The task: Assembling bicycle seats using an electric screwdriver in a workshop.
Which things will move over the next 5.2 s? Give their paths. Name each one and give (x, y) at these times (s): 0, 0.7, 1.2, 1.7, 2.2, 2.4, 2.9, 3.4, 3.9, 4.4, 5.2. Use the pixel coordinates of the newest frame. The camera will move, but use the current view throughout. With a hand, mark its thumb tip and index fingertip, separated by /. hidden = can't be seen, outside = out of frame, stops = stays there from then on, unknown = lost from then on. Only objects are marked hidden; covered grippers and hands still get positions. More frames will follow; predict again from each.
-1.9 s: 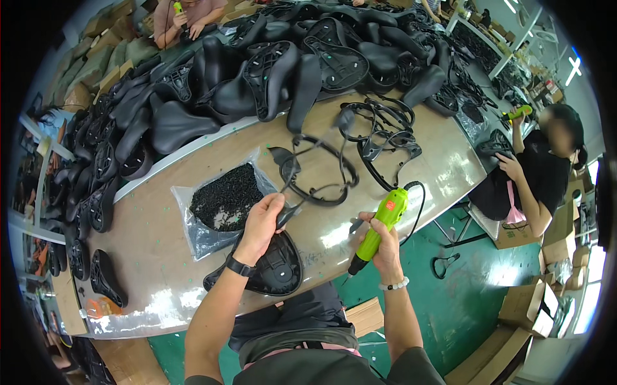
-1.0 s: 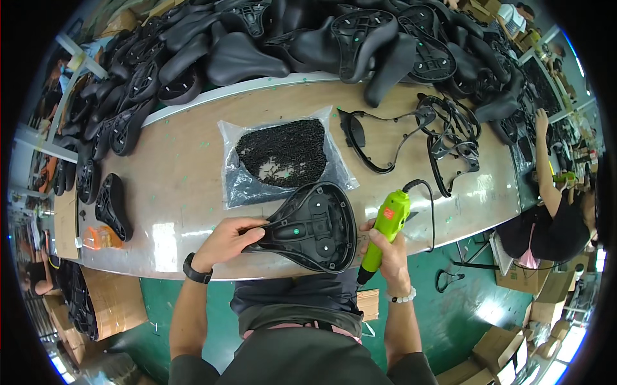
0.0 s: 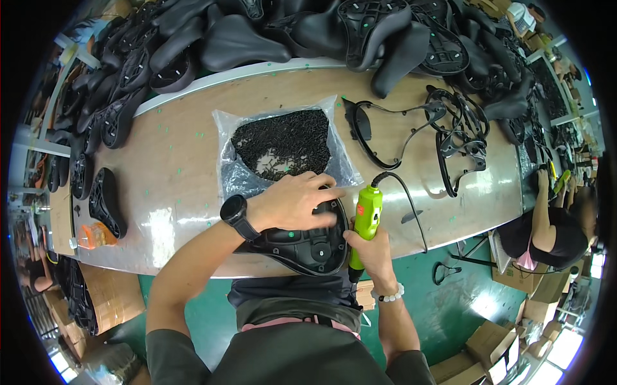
green electric screwdriver: (365, 225) (432, 232) (397, 206) (386, 237) (421, 258) (432, 278) (428, 288) (411, 275) (428, 272) (412, 266) (403, 280)
black bicycle seat: (307, 236) (301, 240) (301, 238) (290, 236) (290, 236) (293, 236) (294, 230) stops
black plastic seat trim frame: (308, 238) (302, 242) (303, 239) (292, 236) (292, 236) (296, 238) (296, 230) stops
left hand: (326, 218)/(340, 192) (315, 228)/(338, 201) (316, 230)/(339, 201) (295, 162)/(294, 137) (287, 166)/(285, 159) (327, 235)/(325, 228) (315, 285)/(319, 256) (308, 282)/(303, 268) (299, 231)/(289, 221) (263, 149)/(259, 147) (300, 249)/(303, 239)
right hand: (346, 234)/(350, 223) (445, 259)/(417, 190) (374, 228)/(360, 183) (344, 264)/(348, 203) (432, 300)/(396, 202) (441, 346)/(424, 238) (434, 345)/(416, 252) (417, 326)/(386, 244) (446, 327)/(412, 218) (439, 326)/(395, 210) (438, 344)/(394, 228)

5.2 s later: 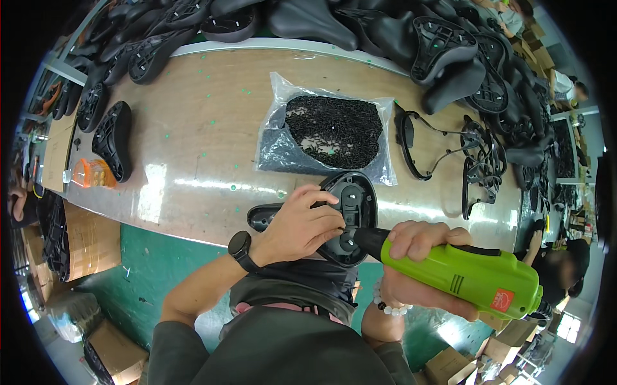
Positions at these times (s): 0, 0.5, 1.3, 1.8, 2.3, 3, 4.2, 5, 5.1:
green electric screwdriver: (455, 274) (444, 189) (418, 156) (462, 223) (473, 280) (464, 286) (404, 327) (420, 319) (424, 316)
left hand: (335, 234)/(341, 224) (334, 190)/(334, 172) (336, 190)/(335, 174) (312, 130)/(310, 123) (340, 206)/(342, 202) (346, 242)/(347, 236) (335, 226)/(339, 219) (328, 263)/(331, 251) (328, 251)/(326, 223)
right hand: (466, 336)/(464, 229) (459, 240)/(426, 149) (428, 200)/(378, 135) (480, 276)/(446, 174) (474, 340)/(492, 234) (478, 335)/(483, 246) (389, 363)/(394, 293) (415, 371)/(410, 277) (412, 371)/(409, 277)

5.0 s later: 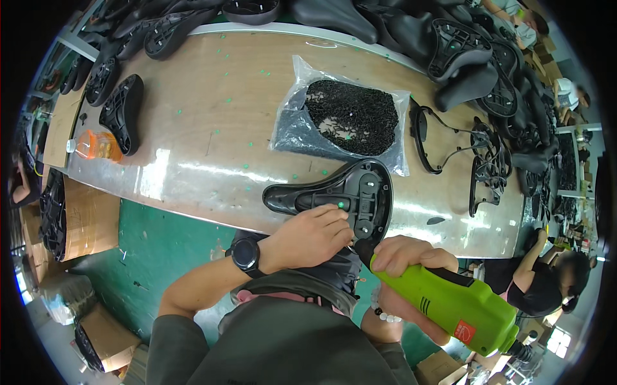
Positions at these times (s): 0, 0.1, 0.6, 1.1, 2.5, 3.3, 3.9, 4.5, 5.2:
green electric screwdriver: (442, 298) (446, 295) (453, 265) (434, 239) (469, 260) (447, 270) (439, 268) (411, 271) (409, 272)
left hand: (340, 248)/(344, 235) (341, 234)/(342, 205) (326, 194)/(324, 185) (325, 197)/(323, 184) (330, 122)/(326, 118) (333, 219)/(336, 210) (328, 232)/(332, 213) (316, 233)/(314, 217) (320, 234)/(319, 217)
right hand: (432, 357)/(435, 253) (430, 356)/(434, 254) (462, 328)/(455, 214) (431, 307)/(409, 184) (473, 326)/(468, 208) (437, 329)/(438, 216) (420, 306)/(417, 224) (388, 289)/(380, 227) (369, 279)/(352, 212)

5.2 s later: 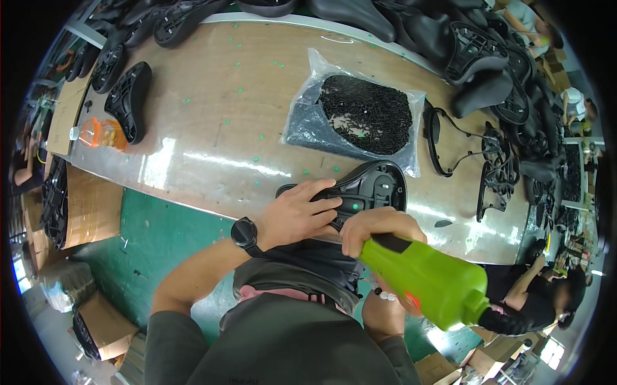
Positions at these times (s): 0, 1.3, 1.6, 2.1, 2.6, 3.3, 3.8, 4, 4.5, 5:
green electric screwdriver: (424, 277) (459, 285) (431, 280) (406, 270) (352, 251) (447, 200) (504, 199) (566, 236) (474, 211) (472, 261)
black bicycle seat: (354, 203) (355, 205) (355, 205) (354, 202) (355, 195) (358, 206) (449, 185) (591, 195) hidden hidden
black plastic seat trim frame: (356, 203) (357, 204) (357, 204) (356, 201) (357, 194) (360, 206) (450, 187) (591, 195) hidden hidden
left hand: (329, 232)/(329, 214) (334, 209)/(340, 208) (308, 231)/(318, 234) (300, 217)/(292, 185) (300, 217)/(297, 185) (302, 221)/(299, 186) (333, 191)/(339, 163) (336, 130)/(337, 111) (325, 114)/(320, 108) (364, 213)/(366, 205)
right hand: (384, 283)/(369, 213) (471, 345)/(489, 244) (458, 343)/(444, 233) (425, 344)/(406, 213) (346, 320)/(324, 202) (425, 208)/(429, 208) (487, 208)/(493, 209) (576, 223)/(569, 223) (471, 207)/(465, 188) (473, 272)/(455, 220)

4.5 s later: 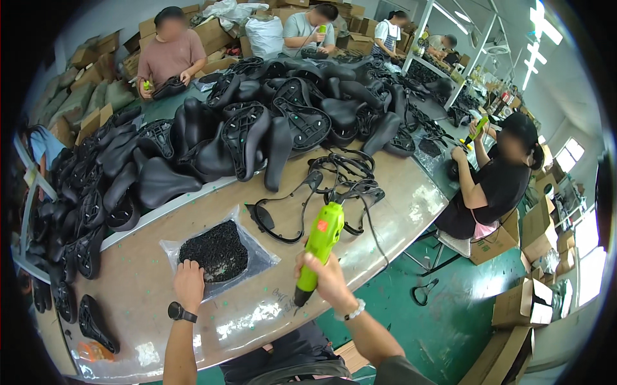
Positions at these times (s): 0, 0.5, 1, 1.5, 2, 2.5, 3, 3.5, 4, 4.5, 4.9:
green electric screwdriver: (319, 248) (309, 297) (316, 282) (335, 281) (332, 274) (363, 274) (378, 281) (293, 291) (287, 292) stops
black bicycle seat: (246, 135) (246, 135) (246, 135) (248, 134) (253, 164) (249, 312) (238, 313) (238, 313) (241, 316) (244, 318) (253, 321)
black plastic seat trim frame: (284, 210) (284, 210) (284, 210) (284, 210) (284, 210) (284, 210) (280, 210) (239, 314) (242, 316) (245, 317) (254, 321)
left hand: (202, 270)/(196, 269) (259, 315)/(256, 309) (260, 304)/(248, 283) (255, 178)/(245, 163) (248, 205)/(233, 195) (220, 337)/(212, 322) (303, 237)/(297, 224) (264, 344)/(258, 334) (220, 341)/(202, 317) (220, 347)/(205, 320) (253, 299)/(242, 270)
right hand: (304, 255)/(303, 241) (306, 306)/(277, 284) (334, 310)/(290, 271) (353, 290)/(310, 276) (356, 276)/(308, 272) (391, 267)/(346, 267) (409, 276)/(364, 272) (278, 309)/(285, 298) stops

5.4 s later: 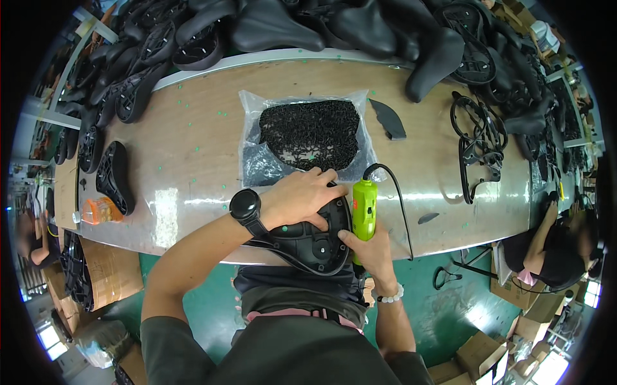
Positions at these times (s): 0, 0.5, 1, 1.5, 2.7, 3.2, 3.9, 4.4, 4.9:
green electric screwdriver: (363, 218) (462, 244) (410, 190) (442, 229) (447, 292) (442, 298) (426, 285) (408, 290) (406, 280)
black bicycle seat: (308, 236) (307, 234) (307, 238) (301, 228) (301, 228) (297, 219) (298, 224) (301, 228) (300, 223)
black plastic seat trim frame: (310, 238) (309, 236) (309, 239) (303, 228) (303, 228) (299, 219) (300, 224) (303, 228) (302, 223)
left hand: (324, 226)/(343, 190) (323, 226)/(335, 192) (325, 229)/(337, 195) (316, 167)/(317, 135) (327, 196)/(324, 188) (341, 245)/(344, 235) (312, 280)/(311, 263) (313, 277)/(310, 266) (316, 276)/(313, 262)
right hand: (342, 234)/(354, 220) (485, 289)/(444, 193) (429, 233)/(368, 166) (461, 282)/(413, 185) (447, 349)/(434, 246) (437, 349)/(426, 253) (427, 327)/(411, 250) (398, 347)/(377, 251) (381, 295)/(372, 239)

